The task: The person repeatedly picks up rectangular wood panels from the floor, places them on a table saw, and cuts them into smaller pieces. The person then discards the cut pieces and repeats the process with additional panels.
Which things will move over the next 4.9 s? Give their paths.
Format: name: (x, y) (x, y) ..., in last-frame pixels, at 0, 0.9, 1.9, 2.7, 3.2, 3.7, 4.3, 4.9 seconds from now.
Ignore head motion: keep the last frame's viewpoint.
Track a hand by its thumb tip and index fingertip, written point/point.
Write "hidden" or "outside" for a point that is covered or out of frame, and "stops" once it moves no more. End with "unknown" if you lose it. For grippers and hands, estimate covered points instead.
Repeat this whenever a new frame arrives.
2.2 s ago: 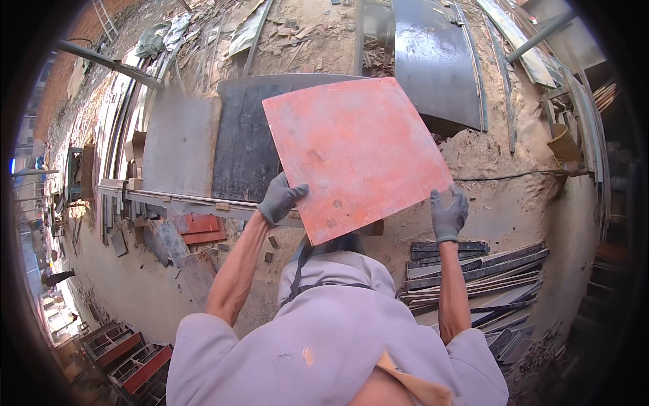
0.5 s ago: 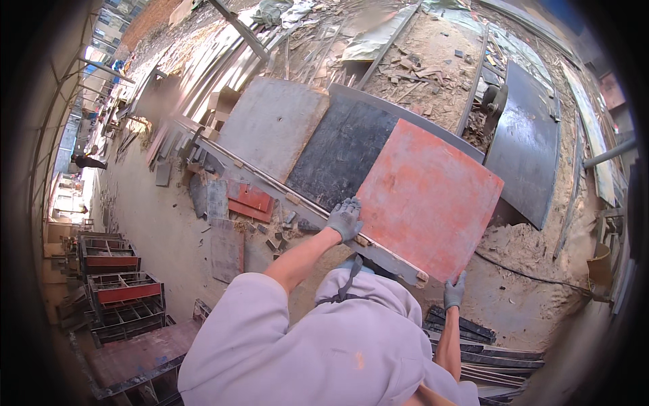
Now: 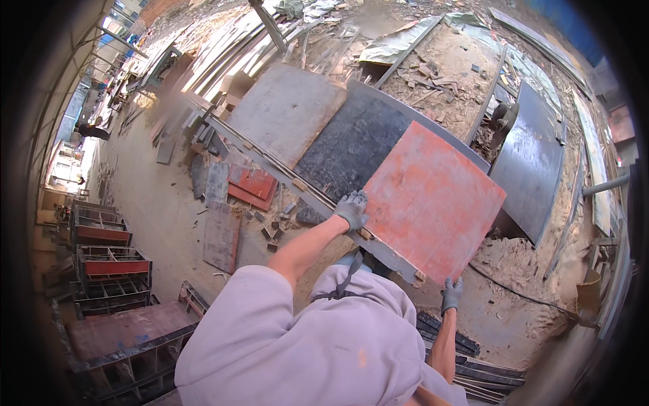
red plywood panel: (431, 201) (430, 199) (430, 196) (421, 184) (422, 185) (429, 198) (431, 199) (433, 192)
left hand: (366, 216)/(364, 195) (367, 220)/(364, 196) (370, 229)/(370, 206) (359, 218)/(365, 206) (360, 220)/(367, 207) (357, 224)/(359, 208) (354, 222)/(354, 211) (365, 201)/(361, 185)
right hand: (448, 277)/(454, 272) (442, 291)/(457, 281) (450, 276)/(457, 275) (444, 285)/(454, 288) (447, 274)/(459, 275) (456, 280)/(465, 285) (453, 265)/(457, 272) (482, 272)/(476, 285)

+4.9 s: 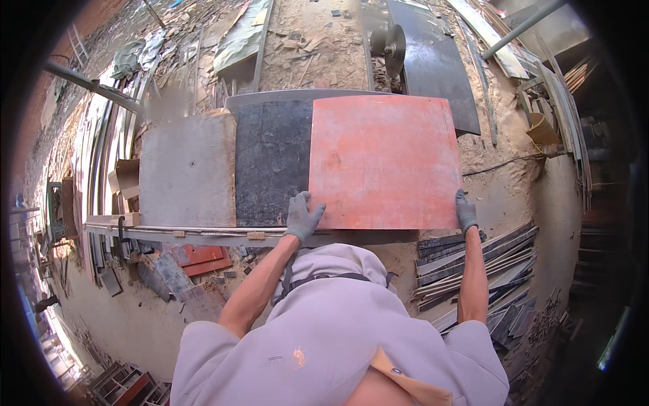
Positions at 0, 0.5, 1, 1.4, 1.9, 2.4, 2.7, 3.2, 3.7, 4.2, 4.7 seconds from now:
red plywood panel: (385, 162) (315, 152) (170, 187) (190, 176) (305, 171) (300, 159) (302, 158) (309, 158) (343, 161) (343, 161) (314, 157)
black plywood panel: (274, 162) (274, 163) (274, 164) (364, 158) (425, 158) (418, 164) (419, 164) (423, 163) (476, 159) (440, 165) (410, 164)
left hand: (323, 206)/(307, 193) (225, 206)/(231, 225) (126, 285)/(134, 272) (141, 257)/(150, 246) (233, 202)/(247, 208) (253, 209)/(239, 196) (264, 215)/(245, 201) (272, 215)/(246, 207) (446, 210)/(435, 198) (387, 96)/(386, 95) (380, 202)/(370, 180)
right hand: (457, 188)/(457, 200) (432, 193)/(411, 190) (294, 186)/(316, 187) (385, 177)/(385, 179) (402, 182)/(410, 196) (379, 182)/(391, 193) (367, 187)/(380, 196) (443, 169)/(449, 181) (486, 193)/(475, 186) (472, 184)/(463, 188) (435, 176)/(436, 183)

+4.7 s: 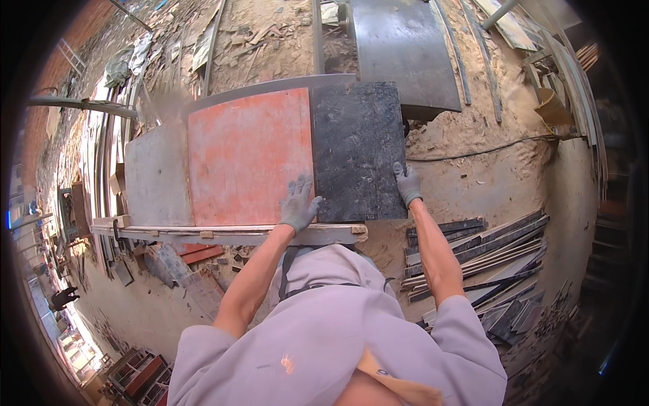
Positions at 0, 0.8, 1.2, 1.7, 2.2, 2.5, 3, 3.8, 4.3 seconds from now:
red plywood panel: (250, 159) (247, 165) (245, 147) (245, 127) (252, 126) (246, 131) (243, 121) (244, 110) (246, 107)
black plywood panel: (357, 152) (350, 157) (349, 137) (348, 126) (348, 133) (343, 130) (342, 109) (348, 91) (349, 80)
sliding saw table with fence: (274, 162) (274, 162) (274, 162) (274, 162) (274, 162) (274, 162) (264, 128) (269, 105) (271, 92)
left hand: (320, 199)/(309, 176) (325, 243)/(315, 206) (320, 220)/(313, 187) (295, 128)/(283, 103) (307, 81)/(297, 60) (302, 104)/(294, 81) (310, 195)/(311, 163) (312, 171)/(315, 146) (316, 161)/(319, 139)
right hand: (394, 163)/(400, 170) (384, 167)/(392, 174) (382, 183)/(405, 158) (391, 183)/(393, 150) (393, 190)/(395, 156) (389, 188)/(392, 155) (388, 172)/(390, 140) (392, 151)/(394, 119) (394, 140)/(396, 106)

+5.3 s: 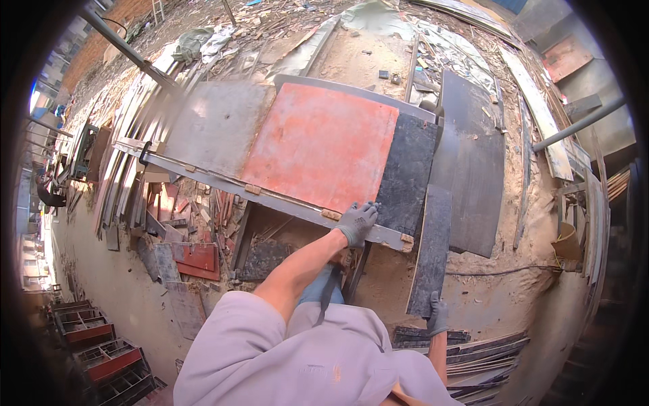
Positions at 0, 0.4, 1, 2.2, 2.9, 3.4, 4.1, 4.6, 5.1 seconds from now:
red plywood panel: (322, 147) (333, 149) (336, 153) (347, 163) (360, 148) (453, 191) (478, 157) (499, 121) (486, 128)
black plywood panel: (406, 175) (410, 180) (427, 187) (318, 167) (255, 165) (297, 144) (303, 143) stops
narrow black plywood strip: (430, 251) (443, 262) (182, 251) (202, 271) stops
sliding saw table with fence: (340, 160) (346, 167) (354, 172) (345, 179) stops
left hand: (363, 237)/(376, 212) (368, 246)/(381, 217) (182, 247)/(188, 244) (288, 192)/(284, 205) (222, 191)/(227, 200) (270, 165)/(267, 161) (368, 150)/(381, 163) (441, 75)/(480, 108) (402, 165)/(388, 141)
right hand: (434, 291)/(432, 298) (460, 302)/(461, 314) (441, 247)/(451, 249) (384, 214)/(404, 213) (406, 183)/(409, 187) (516, 254)/(511, 258) (565, 230)/(538, 225) (547, 177)/(534, 173) (547, 163)/(536, 165)

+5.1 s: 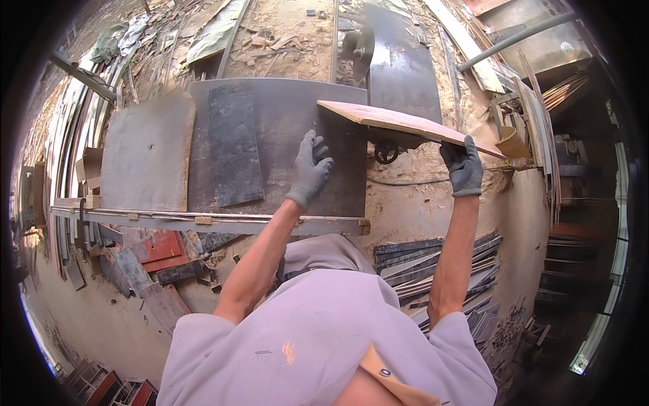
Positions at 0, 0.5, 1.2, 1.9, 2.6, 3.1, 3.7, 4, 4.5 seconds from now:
red plywood panel: (406, 124) (433, 126) (405, 163) (414, 150) (416, 149) (447, 160) (421, 133) (437, 110) (435, 93)
left hand: (330, 160)/(313, 134) (375, 137)/(374, 129) (319, 113)/(362, 126) (341, 115)/(359, 122) (331, 114)/(351, 113) (400, 159)/(402, 160) (374, 128)/(370, 131) (398, 112)/(397, 117) (394, 99)/(395, 101)
right hand: (468, 137)/(458, 135) (495, 139)/(478, 131) (451, 200)/(448, 194) (466, 170)/(461, 165) (473, 170)/(458, 166) (457, 229)/(456, 211) (446, 175)/(445, 174) (460, 138)/(460, 140) (460, 118)/(460, 121)

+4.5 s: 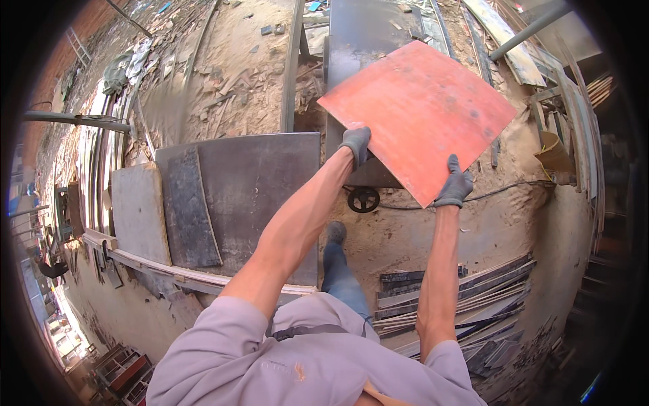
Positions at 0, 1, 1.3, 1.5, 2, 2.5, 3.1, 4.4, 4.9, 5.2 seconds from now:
red plywood panel: (418, 117) (422, 117) (388, 175) (314, 204) (164, 219) (145, 210) (142, 211) (144, 227) (281, 333) (357, 380)
black plywood panel: (191, 208) (191, 208) (191, 208) (191, 208) (194, 205) (197, 201) (187, 212) (146, 218) (311, 367) (357, 396)
grey plywood panel: (139, 215) (139, 215) (139, 215) (139, 215) (139, 215) (139, 215) (139, 215) (136, 252) (242, 294) (345, 361)
left hand: (366, 130)/(369, 132) (360, 111)/(363, 116) (333, 201)/(333, 204) (252, 234)/(254, 236) (125, 233)/(124, 233) (169, 247)/(158, 231) (170, 252)/(162, 236) (127, 257)/(140, 246) (210, 303)/(220, 288) (334, 363)/(338, 355)
right hand: (452, 154)/(453, 159) (431, 153)/(434, 160) (441, 229)/(432, 217) (417, 243)/(410, 237) (210, 243)/(218, 241) (203, 234)/(228, 216) (187, 216)/(195, 214) (145, 255)/(160, 253) (286, 385)/(293, 377) (339, 405)/(339, 395)

